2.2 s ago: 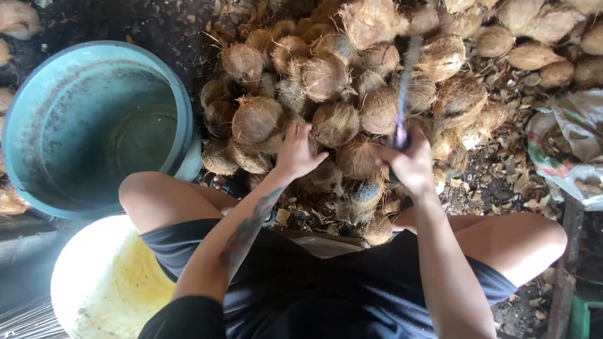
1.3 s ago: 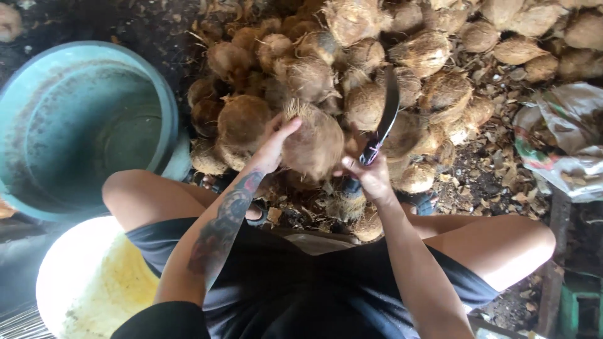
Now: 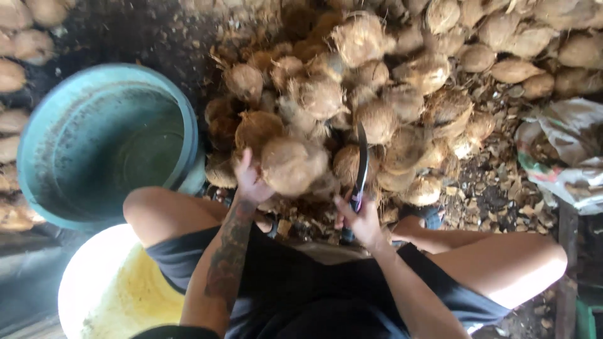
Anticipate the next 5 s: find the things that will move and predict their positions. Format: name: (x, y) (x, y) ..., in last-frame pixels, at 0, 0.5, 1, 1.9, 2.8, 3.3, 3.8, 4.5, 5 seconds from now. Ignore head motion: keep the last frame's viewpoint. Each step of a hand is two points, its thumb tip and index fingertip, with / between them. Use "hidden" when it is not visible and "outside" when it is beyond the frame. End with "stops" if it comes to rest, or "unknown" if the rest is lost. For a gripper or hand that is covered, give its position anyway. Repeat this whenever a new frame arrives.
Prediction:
curved machete: (362, 174) (452, 196) (356, 174) (327, 184) (412, 186) (364, 174) (340, 181) (336, 162) hidden
brown coconut: (291, 167) (290, 166) (298, 164) (292, 159) (295, 160) (298, 161) (295, 159) (279, 159) (292, 160)
tuft of coconut husk: hidden hidden hidden hidden hidden hidden hidden (313, 149) (326, 154)
left hand: (247, 144)/(283, 139) (262, 149)/(282, 152) (267, 151)/(285, 153) (264, 154)/(279, 156) (262, 154)/(278, 153) (264, 150)/(280, 150) (262, 156)/(281, 152) (250, 159)/(269, 152) (263, 159)/(283, 154)
right hand: (337, 199)/(344, 206) (351, 225)/(349, 222) (334, 221)/(329, 223) (327, 220)/(326, 227) (347, 224)/(354, 199) (336, 210)/(333, 212) (330, 210)/(329, 214) (341, 199)/(346, 195) (325, 181)/(331, 184)

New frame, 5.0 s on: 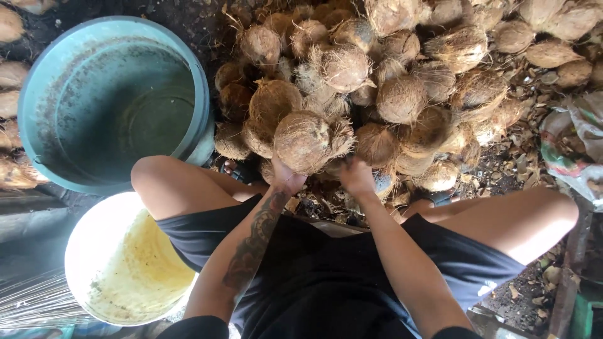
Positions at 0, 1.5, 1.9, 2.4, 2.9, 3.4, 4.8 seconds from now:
brown coconut: (304, 141) (334, 138) (343, 170) (360, 173) (348, 180) (365, 182) (294, 148)
tuft of coconut husk: (341, 137) (371, 145) (358, 160) (401, 145) (384, 140) (467, 132) hidden
left hand: (274, 139)/(295, 135) (312, 134)/(324, 127) (340, 192)/(357, 143) (357, 190)/(358, 147) (349, 199)/(352, 158) (369, 206)/(363, 151) (272, 135)/(286, 122)
right hand: (337, 166)/(342, 169) (427, 103)/(405, 137) (379, 115)/(378, 150) (443, 101)/(427, 130) (373, 128)/(365, 131) (496, 106)/(473, 115) (413, 137)/(412, 134)

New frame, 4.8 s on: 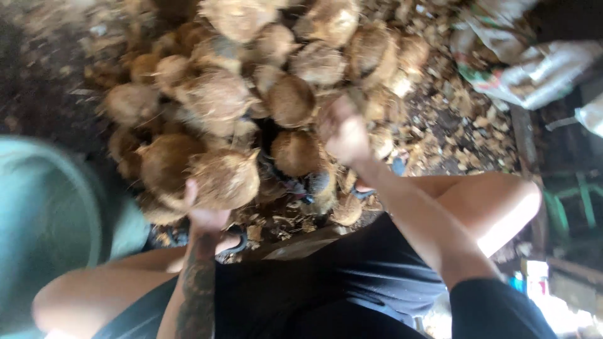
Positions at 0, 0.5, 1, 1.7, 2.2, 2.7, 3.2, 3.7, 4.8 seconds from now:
curved machete: hidden hidden (288, 159) (254, 152) (287, 157) (296, 195) (351, 237) (373, 272) (338, 241)
brown coconut: (224, 179) (234, 174) (231, 173) (231, 168) (222, 174) (233, 166) (230, 171) stops
left hand: (192, 179)/(205, 158) (193, 172)/(219, 159) (190, 168)/(219, 158) (201, 155)/(213, 156) (196, 154)/(211, 166) (202, 157)/(215, 170) (199, 154)/(214, 163) stops
right hand: (329, 119)/(326, 118) (288, 180)/(305, 160) (295, 187)/(302, 176) (251, 179)/(257, 174) (286, 197)/(283, 202) (292, 220)/(287, 223) (287, 248)/(285, 252) (281, 254)/(282, 262) (286, 265)/(280, 265)

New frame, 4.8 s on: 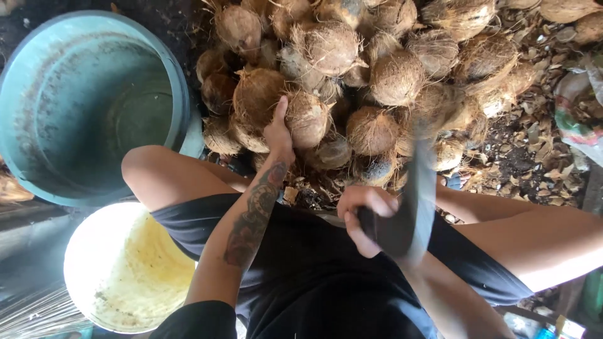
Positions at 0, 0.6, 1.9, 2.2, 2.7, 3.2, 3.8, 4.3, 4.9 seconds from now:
curved machete: (410, 207) (404, 208) (323, 146) (401, 235) (322, 145) (330, 153) (330, 145) (330, 132) (354, 151)
right hand: (346, 215)/(346, 210) (340, 205)/(336, 206) (330, 196)/(331, 199) (341, 215)/(337, 216) (328, 194)/(326, 195) (317, 193)/(321, 189) (336, 192)/(336, 192) (331, 190)/(331, 196) (345, 181)/(343, 181)

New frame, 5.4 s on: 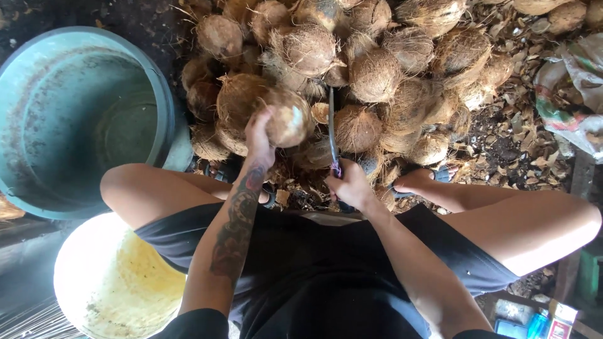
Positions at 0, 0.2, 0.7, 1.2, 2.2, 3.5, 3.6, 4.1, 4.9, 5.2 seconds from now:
curved machete: (333, 141) (327, 138) (357, 138) (325, 157) (436, 228) (329, 164) (345, 177) (320, 157) (353, 171) (471, 244)
brown coconut: (285, 119) (289, 123) (286, 132) (289, 135) (297, 135) (290, 132) (289, 132) (282, 131) (297, 138) (289, 136)
left hand: (271, 107)/(269, 110) (292, 107)/(275, 109) (252, 111)/(279, 103) (292, 141)/(275, 114) (276, 114)/(291, 116) (257, 114)/(282, 112) (256, 112)/(283, 107) (252, 113)/(276, 107) (293, 148)/(266, 127) (266, 118)/(284, 118)
right hand: (331, 181)/(329, 182) (327, 185)/(331, 190) (339, 179)/(335, 183) (332, 201)/(334, 197) (347, 213)/(355, 220) (338, 195)/(337, 194) (334, 200)/(338, 207) (330, 199)/(329, 192) (350, 202)/(355, 218) (351, 218)/(360, 225)

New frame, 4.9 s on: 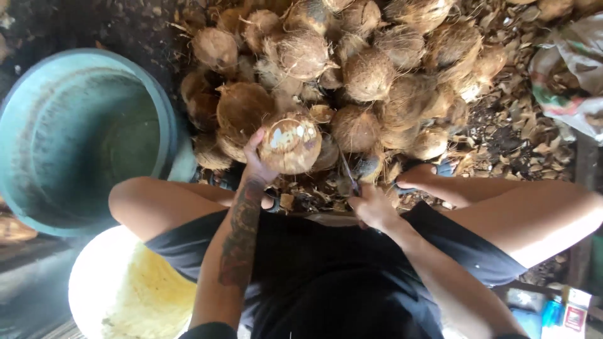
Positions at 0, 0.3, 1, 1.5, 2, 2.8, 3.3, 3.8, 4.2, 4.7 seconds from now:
curved machete: (348, 171) (464, 235) (332, 176) (440, 224) (399, 158) (317, 164) (417, 221) (443, 200) (349, 154) (337, 161)
brown coconut: (290, 143) (283, 141) (285, 140) (285, 140) (285, 135) (280, 132) (285, 138) (284, 141) (279, 139) (278, 137)
left hand: (288, 153)/(259, 134) (258, 126)/(277, 124) (256, 126)/(274, 122) (263, 130)/(278, 132) (261, 122)/(279, 122) (251, 121)/(271, 115) (254, 117)/(277, 116) (253, 118)/(277, 118) (246, 119)/(274, 114) (248, 116)/(278, 114)
right hand: (347, 203)/(353, 218) (345, 218)/(354, 225) (338, 202)/(329, 187) (344, 216)/(350, 224) (351, 214)/(356, 219) (331, 200)/(329, 200) (343, 202)/(344, 204) (365, 192)/(361, 190) (347, 195)/(351, 204) (343, 196)/(346, 202)

